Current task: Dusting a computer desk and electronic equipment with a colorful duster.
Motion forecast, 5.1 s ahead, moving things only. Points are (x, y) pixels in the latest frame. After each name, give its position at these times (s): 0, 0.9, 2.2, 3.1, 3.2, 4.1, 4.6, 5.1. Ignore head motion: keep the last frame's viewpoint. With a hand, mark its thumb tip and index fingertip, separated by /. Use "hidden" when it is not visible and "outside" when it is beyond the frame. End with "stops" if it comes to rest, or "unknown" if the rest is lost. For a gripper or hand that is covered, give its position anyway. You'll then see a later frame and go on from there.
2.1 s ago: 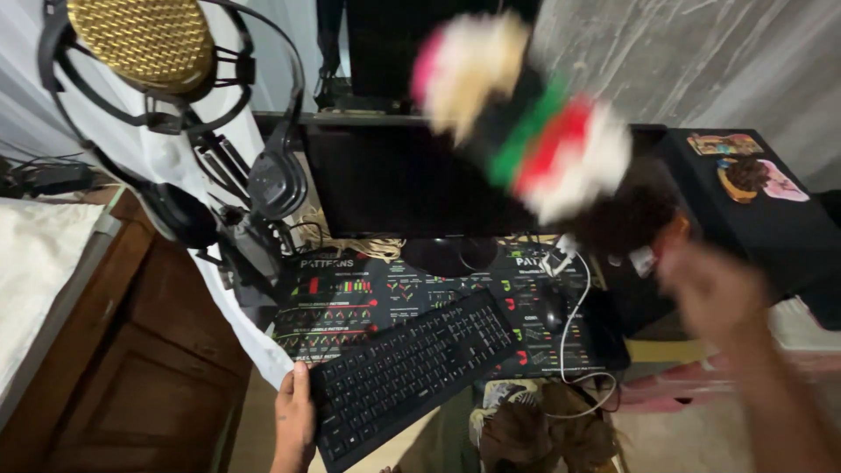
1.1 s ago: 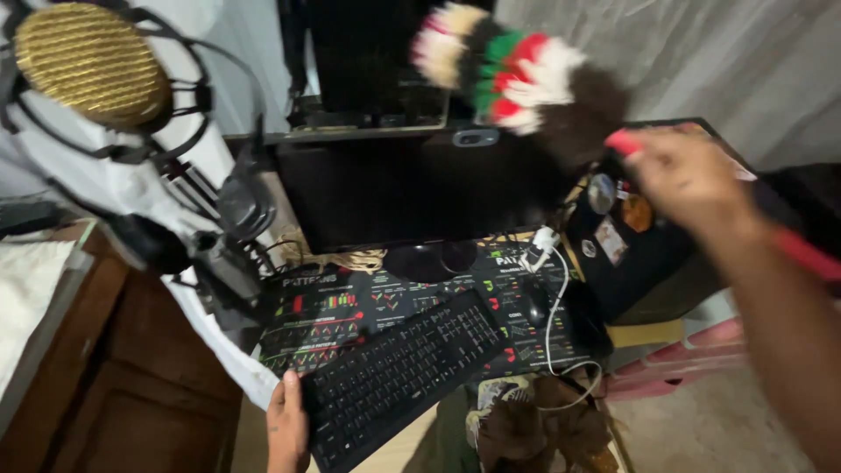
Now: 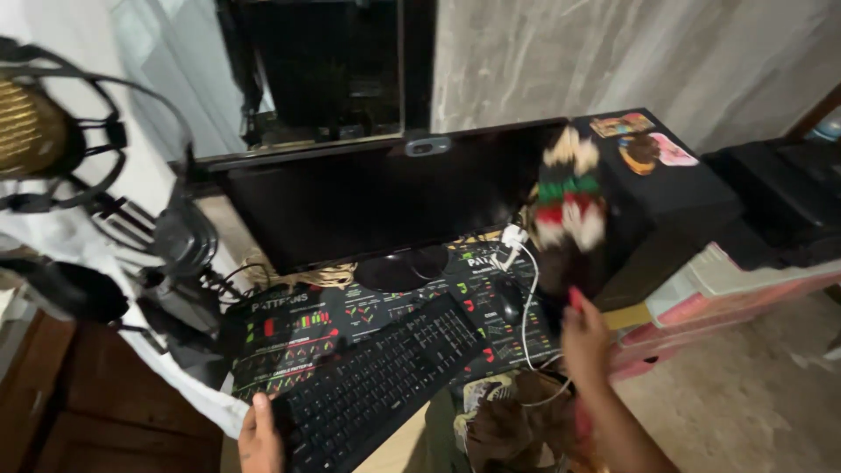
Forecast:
multicolored yarn duster with red handle: (570, 218) (336, 202) (526, 315) (417, 323) (479, 297) (507, 344) (530, 181) (517, 179)
black computer keyboard: (376, 386) (376, 399) (409, 349) (392, 346) (395, 335) (406, 321) stops
left hand: (258, 397)/(278, 396) (253, 411)/(278, 410) (309, 324)/(307, 333) (342, 342)/(333, 340) (348, 348)/(339, 342) (377, 306)/(375, 301) (379, 182)/(364, 157) (377, 178)/(351, 147)
right hand: (571, 308)/(575, 293) (426, 215)/(420, 204) (586, 400)/(585, 395) (460, 386)/(456, 377) (486, 375)/(485, 367) (560, 430)/(557, 433) (620, 181)/(607, 183) (573, 118)/(582, 121)

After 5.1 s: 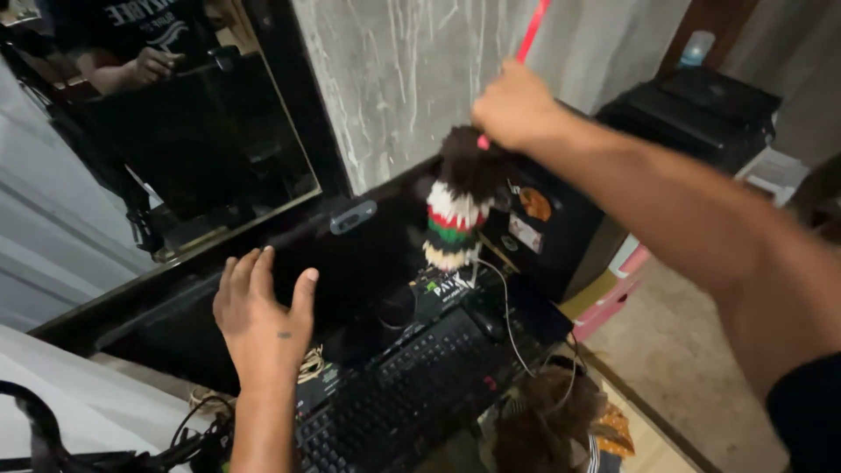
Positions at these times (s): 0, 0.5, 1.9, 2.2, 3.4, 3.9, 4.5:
multicolored yarn duster with red handle: (459, 206) (433, 222) (371, 270) (380, 260) hidden (428, 123) (358, 195)
left hand: (312, 273)/(267, 250) (309, 271)/(271, 252) (298, 273)/(277, 255) (282, 281)/(274, 258) (289, 274)/(275, 252) (309, 268)/(286, 244) (349, 229)/(336, 224)
right hand: (491, 128)/(501, 128) (471, 159)/(486, 144) (426, 220)/(442, 210) (425, 193)/(445, 180) unknown

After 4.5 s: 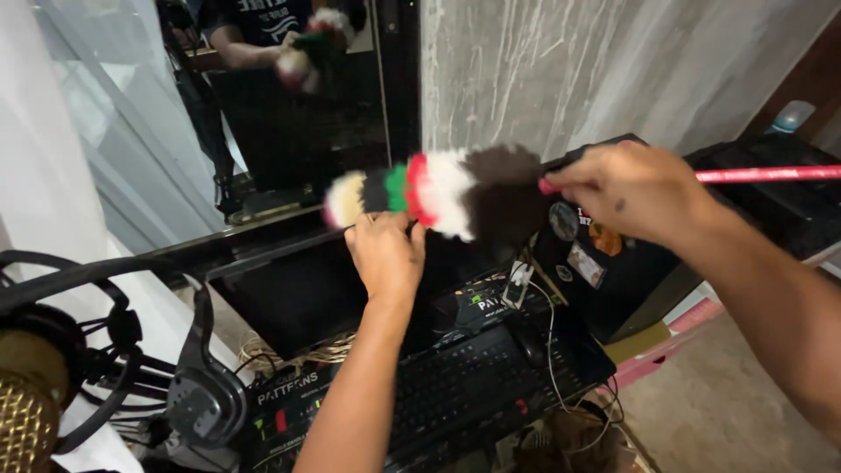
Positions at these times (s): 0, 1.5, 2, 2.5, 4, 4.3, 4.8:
multicolored yarn duster with red handle: (444, 193) (439, 226) (537, 170) (580, 154) (490, 329) (436, 269) (470, 253)
left hand: (427, 224)/(416, 217) (393, 219)/(393, 210) (402, 221)/(410, 199) (409, 225)/(413, 196) outside outside outside
right hand: (571, 191)/(552, 180) (453, 307)/(454, 295) (524, 270)/(529, 259) (594, 241)/(593, 233) (573, 302)/(566, 303) (543, 216)/(543, 213) (548, 194)/(549, 187)

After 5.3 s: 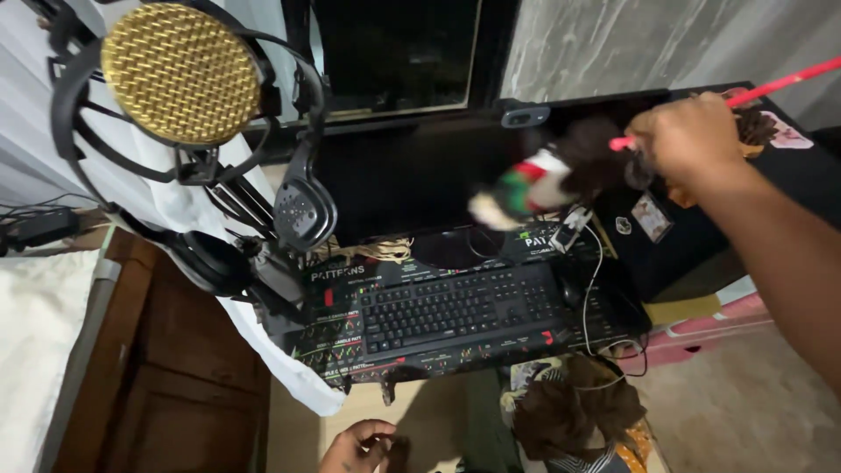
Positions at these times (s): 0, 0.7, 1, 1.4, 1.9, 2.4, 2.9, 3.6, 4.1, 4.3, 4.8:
multicolored yarn duster with red handle: (547, 180) (438, 234) (434, 277) (447, 348) (487, 344) (574, 326) (602, 336) (565, 330) (537, 328) (490, 330) (546, 314)
left hand: (387, 444)/(392, 435) (378, 452)/(383, 438) (377, 454)/(382, 441) (388, 453)/(392, 441) (416, 454)/(421, 445) (415, 456)/(420, 443) (410, 459)/(417, 446) (425, 464)/(428, 457) outside/(411, 461) outside/(405, 470) (401, 438)/(404, 429)
right hand: (634, 145)/(637, 145) (511, 234)/(514, 229) (503, 305)/(505, 301) (521, 400)/(518, 395) (539, 433)/(530, 418) (586, 413)/(582, 405) (624, 406)/(624, 408) (578, 421)/(573, 409) (556, 419)/(551, 409) (519, 425)/(512, 412) (561, 399)/(555, 391)

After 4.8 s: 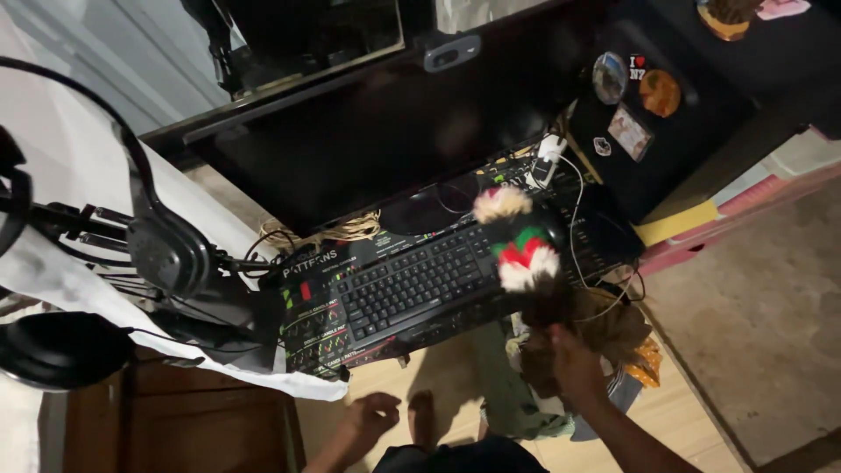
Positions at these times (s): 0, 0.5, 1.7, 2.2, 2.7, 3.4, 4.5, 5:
multicolored yarn duster with red handle: (527, 260) (486, 253) (559, 247) outside outside (624, 154) (640, 95) outside
left hand: (396, 414)/(398, 404) (353, 337)/(349, 328) unknown
right hand: (552, 343)/(547, 335) (537, 317)/(534, 302) (623, 331)/(628, 320) outside outside (669, 245)/(660, 218) (658, 185)/(659, 161) (771, 96)/(751, 97)

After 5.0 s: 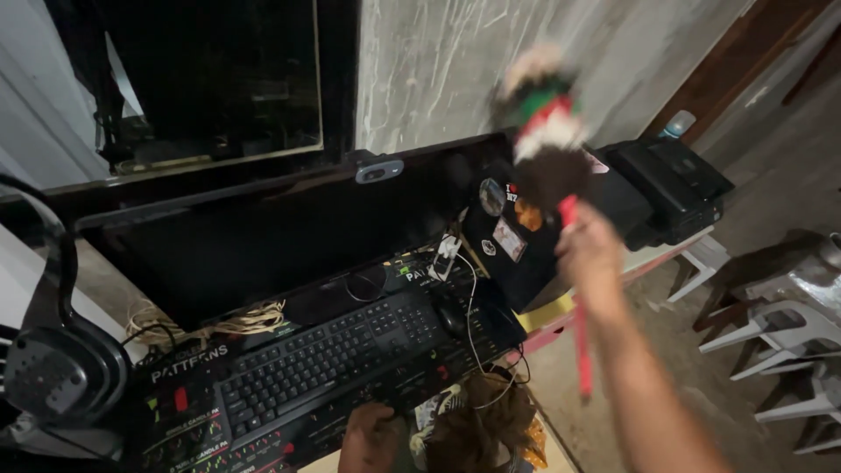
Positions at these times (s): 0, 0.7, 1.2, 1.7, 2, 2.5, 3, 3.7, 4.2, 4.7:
multicolored yarn duster with red handle: (549, 135) (631, 230) (682, 238) (626, 233) (655, 229) (646, 186) (629, 194) (582, 158) (664, 177) (526, 162)
left hand: (391, 426)/(386, 409) (392, 416)/(387, 403) (430, 420)/(431, 406) (483, 327)/(483, 315) (592, 326)/(591, 320) (600, 249)/(585, 251) (600, 242)/(590, 243) (588, 214)/(582, 218) (611, 220)/(606, 220) (542, 250)/(536, 244)
right hand: (582, 220)/(571, 219) (671, 331)/(672, 319) (719, 350)/(722, 331) (668, 341)/(667, 321) (607, 349)/(622, 322) (588, 385)/(583, 358) (610, 360)/(594, 347) (654, 356)/(636, 350) (657, 356)/(643, 342) (641, 350)/(626, 335)

